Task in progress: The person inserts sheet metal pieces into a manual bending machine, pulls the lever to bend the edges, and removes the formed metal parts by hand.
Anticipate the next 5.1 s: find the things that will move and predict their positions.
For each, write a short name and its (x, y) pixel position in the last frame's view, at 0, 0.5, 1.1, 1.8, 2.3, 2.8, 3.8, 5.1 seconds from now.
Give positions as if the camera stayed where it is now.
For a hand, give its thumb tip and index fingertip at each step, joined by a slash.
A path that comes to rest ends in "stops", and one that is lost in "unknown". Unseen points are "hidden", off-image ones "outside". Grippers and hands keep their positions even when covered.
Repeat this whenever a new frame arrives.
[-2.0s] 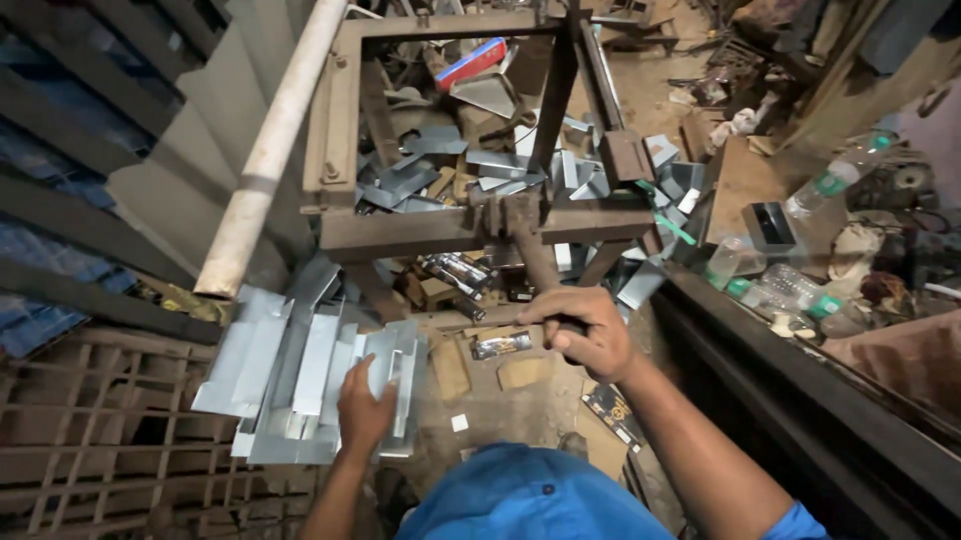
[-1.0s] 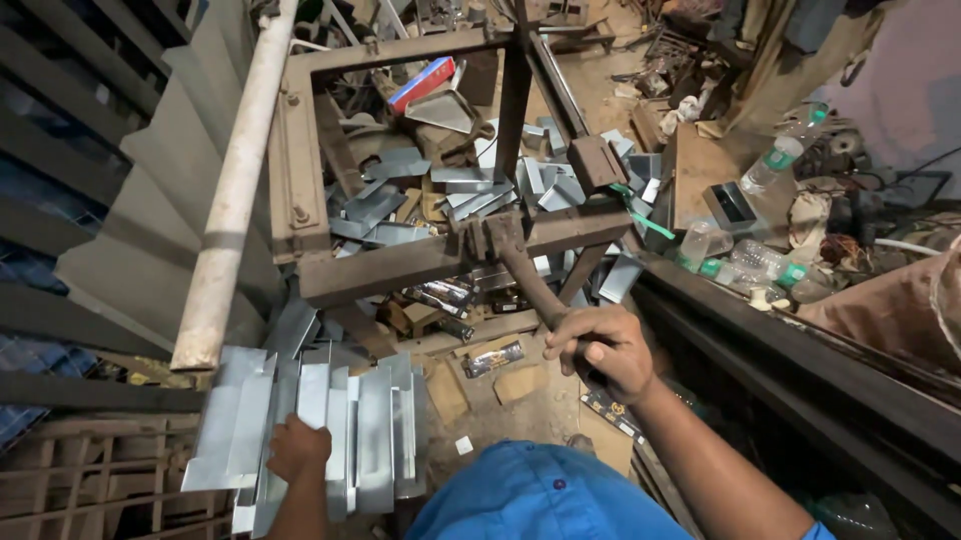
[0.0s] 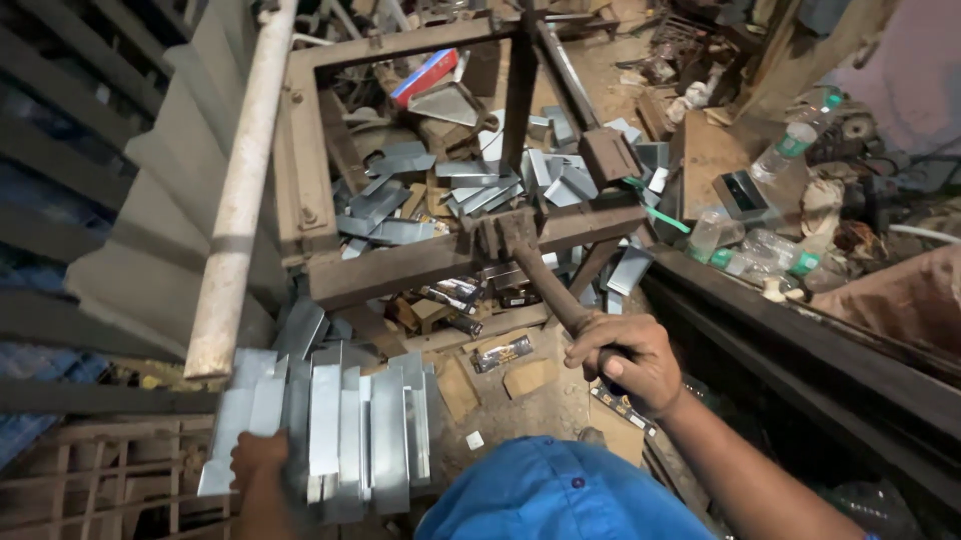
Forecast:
rusty pipe lever handle: (562, 300) (557, 295) (558, 299) (558, 298) (565, 307) (553, 296) (560, 308) (491, 73)
flanged galvanized sheet metal piece: (245, 417) (242, 408) (261, 432) (394, 412) (470, 404) (511, 373) (517, 364) (532, 326)
left hand: (284, 428)/(249, 437) (254, 433)/(247, 431) (251, 455)/(241, 449) (377, 456)/(371, 444) (449, 427)/(443, 416) (518, 405)/(516, 394) (480, 351)/(475, 355) (497, 326)/(499, 330)
right hand: (607, 365)/(574, 353) (609, 350)/(573, 344) (604, 344)/(569, 342) (609, 342)/(574, 339) (625, 376)/(617, 315) (513, 384)/(513, 382) (560, 370)/(599, 279) (494, 122)/(516, 59)

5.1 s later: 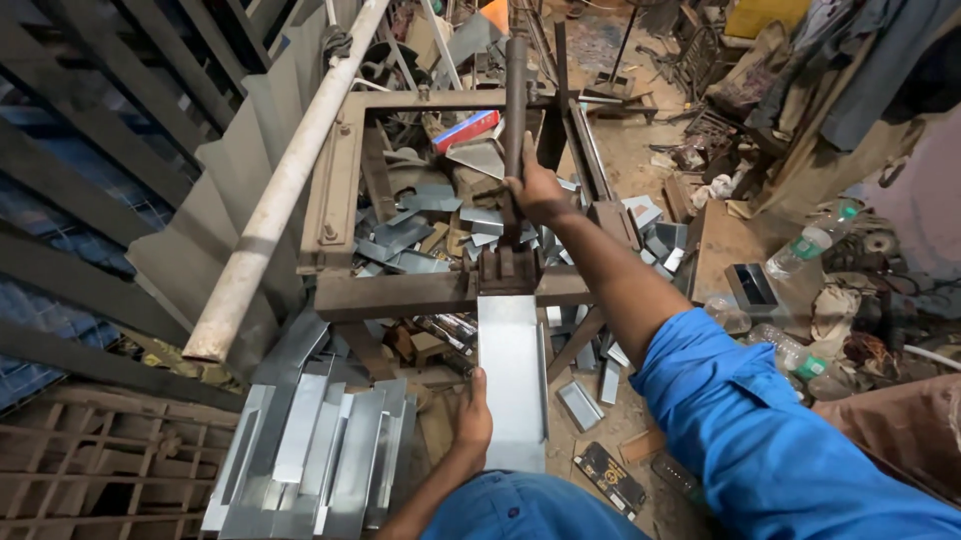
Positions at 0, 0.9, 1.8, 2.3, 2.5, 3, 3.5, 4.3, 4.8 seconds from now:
rusty pipe lever handle: (514, 138) (516, 133) (523, 127) (535, 163) (541, 165) (539, 161) (534, 174) (533, 197) (564, 316)
flanged galvanized sheet metal piece: (510, 375) (513, 378) (514, 355) (506, 351) (506, 352) (502, 352) (501, 354) (516, 412) (516, 412)
left hand: (478, 369)/(481, 375) (484, 369)/(480, 369) (481, 339)/(480, 337) (479, 350)/(476, 343) (478, 349)/(483, 343) (484, 326)/(470, 327) (483, 327)/(468, 327) (577, 106)/(585, 114) (595, 326)/(594, 319)
right hand: (507, 180)/(536, 129) (507, 185)/(537, 131) (511, 186)/(545, 128) (514, 231)/(530, 235) (515, 234)/(525, 229) (562, 39)/(544, 68) (561, 58)/(546, 81) (573, 123)/(544, 129) (581, 335)/(559, 335)

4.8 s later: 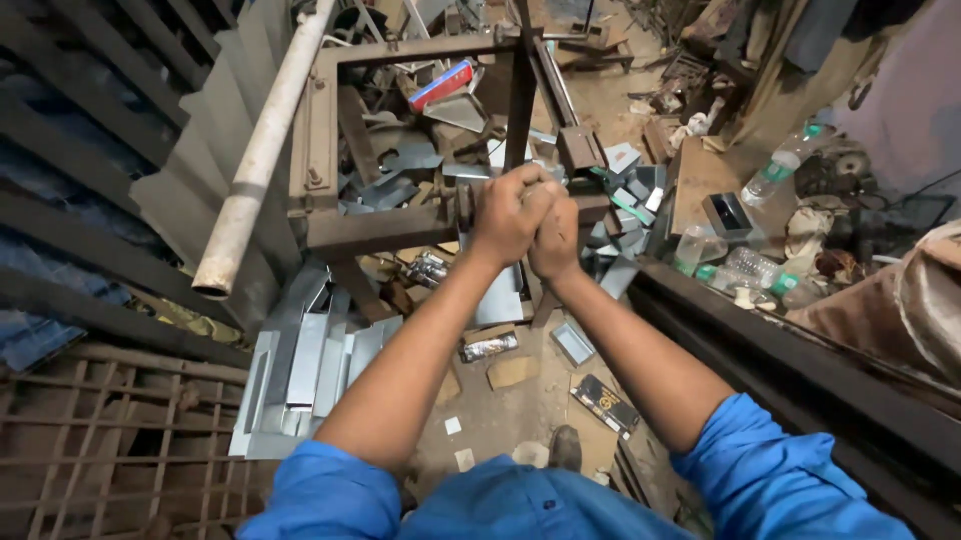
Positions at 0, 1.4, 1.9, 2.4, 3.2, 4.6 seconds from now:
rusty pipe lever handle: (529, 202) (514, 204) (504, 200) (503, 208) (514, 231) (503, 127)
flanged galvanized sheet metal piece: (500, 293) (491, 291) (492, 283) (491, 282) (466, 266) (489, 272)
left hand: (549, 190)/(550, 191) (461, 236)/(460, 260) (462, 228)/(460, 252) (460, 227)/(456, 251) (538, 220)/(556, 222) (547, 49)/(542, 64)
right hand: (540, 207)/(524, 218) (525, 181)/(516, 206) (525, 189)/(522, 213) (528, 194)/(521, 216) (529, 231)/(522, 234) (489, 306)/(488, 291)

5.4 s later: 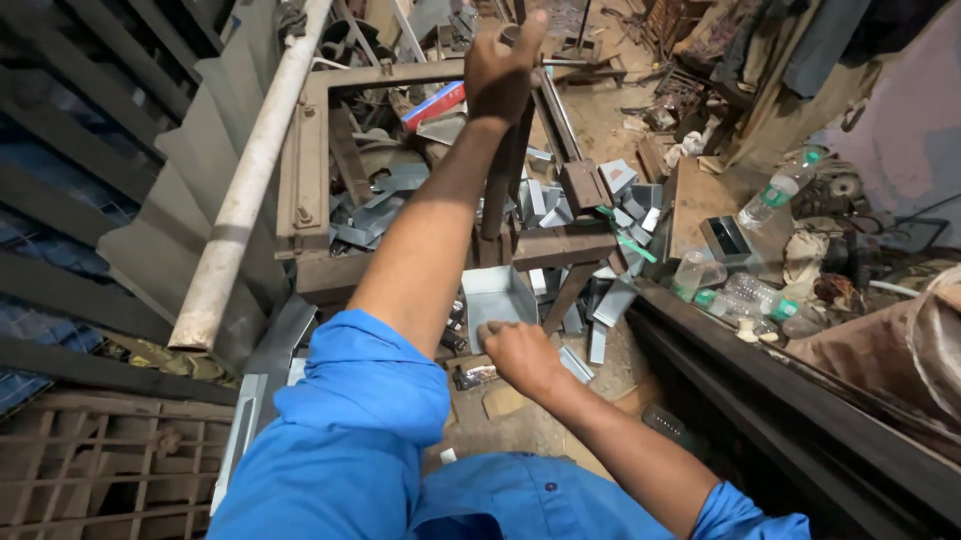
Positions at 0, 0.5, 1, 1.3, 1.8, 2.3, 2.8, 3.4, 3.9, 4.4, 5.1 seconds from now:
rusty pipe lever handle: (506, 143) (517, 190) (523, 307) (521, 322) (521, 322) (521, 322) (521, 322) (521, 322) (521, 322) (521, 322) (498, 144)
flanged galvanized sheet metal piece: (499, 307) (543, 360) (642, 270) (617, 267) (586, 284) (519, 266) (542, 252) (444, 277) (418, 294) (423, 323) (457, 352)
left hand: (540, 15)/(532, 52) (562, 139)/(561, 153) (549, 346)/(543, 308) (508, 263)/(522, 244) (515, 254)/(538, 259) (527, 288)/(519, 271) (545, 348)/(540, 309) (394, 289)/(422, 288) (389, 311)/(395, 300) (385, 337)/(392, 328) (431, 360)/(432, 362)
right hand: (497, 342)/(495, 338) (566, 360)/(572, 361) (704, 301)/(703, 281) (694, 287)/(676, 267) (661, 291)/(640, 273) (630, 261)/(613, 245) (583, 274)/(554, 252) (563, 386)/(586, 282) outside (625, 407)/(581, 358) (497, 62)/(514, 18)

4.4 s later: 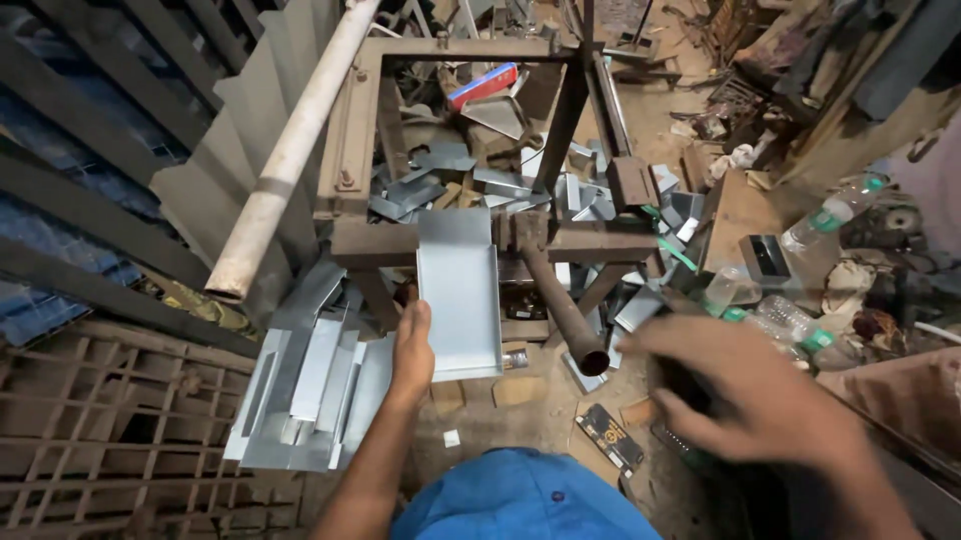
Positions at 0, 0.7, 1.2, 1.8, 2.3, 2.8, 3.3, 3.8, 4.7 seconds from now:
rusty pipe lever handle: (562, 305) (564, 122) (556, 82) (561, 73) (564, 75) (565, 76) (570, 86) (581, 95) (567, 115)
flanged galvanized sheet metal piece: (458, 295) (485, 330) (528, 322) (533, 311) (531, 299) (532, 297) (527, 295) (532, 295) (521, 302)
left hand: (421, 303)/(427, 296) (460, 334)/(459, 336) (503, 320)/(505, 327) (510, 309)/(503, 309) (510, 292)/(502, 290) (507, 292)/(499, 281) (506, 293)/(490, 282) (511, 288)/(500, 278) outside/(605, 21)
right hand: (671, 401)/(633, 343) (578, 36)/outside (544, 122)/(574, 43) (548, 116)/(576, 33) (548, 119)/(574, 40) (548, 126)/(581, 35) (559, 144)/(585, 67) (555, 109)/(570, 80) (603, 32)/(572, 31)

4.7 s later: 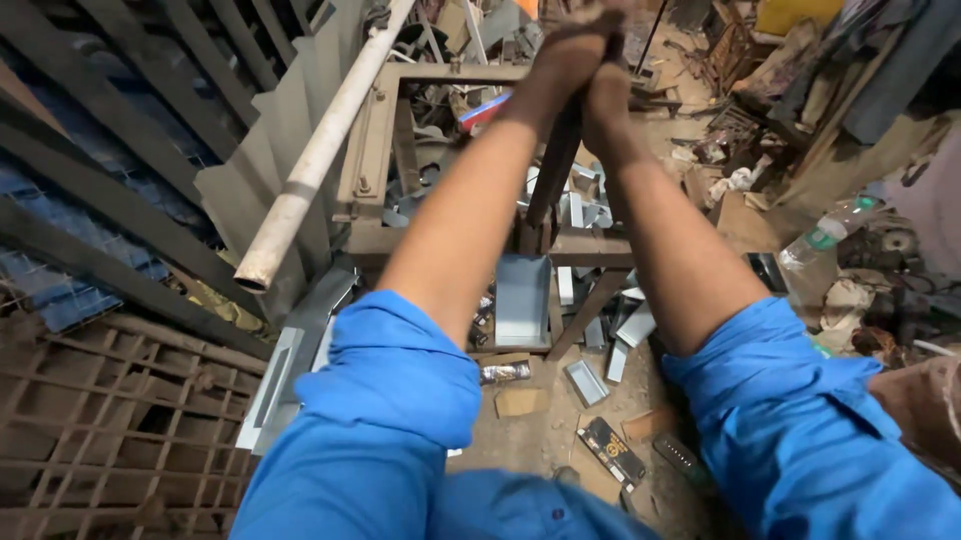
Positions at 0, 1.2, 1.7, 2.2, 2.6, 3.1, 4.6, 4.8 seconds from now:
rusty pipe lever handle: (566, 127) (565, 253) (577, 211) (573, 155) (574, 148) (568, 146) (567, 259) (569, 263)
flanged galvanized sheet metal piece: (521, 300) hidden (530, 295) (531, 287) (535, 283) (533, 280) hidden hidden
left hand: (602, 20)/(600, 46) (603, 247)/(614, 247) (614, 158)/(606, 190) (604, 44)/(610, 90) (596, 31)/(607, 79) (586, 15)/(602, 57) (606, 325)/(597, 330) (604, 326)/(593, 333)
right hand: (598, 56)/(571, 55) (597, 262)/(588, 257) (515, 342)/(509, 318) (526, 320)/(514, 307) (516, 334)/(512, 301) (525, 338)/(515, 312) (620, 436)/(640, 414) (635, 432)/(656, 410)

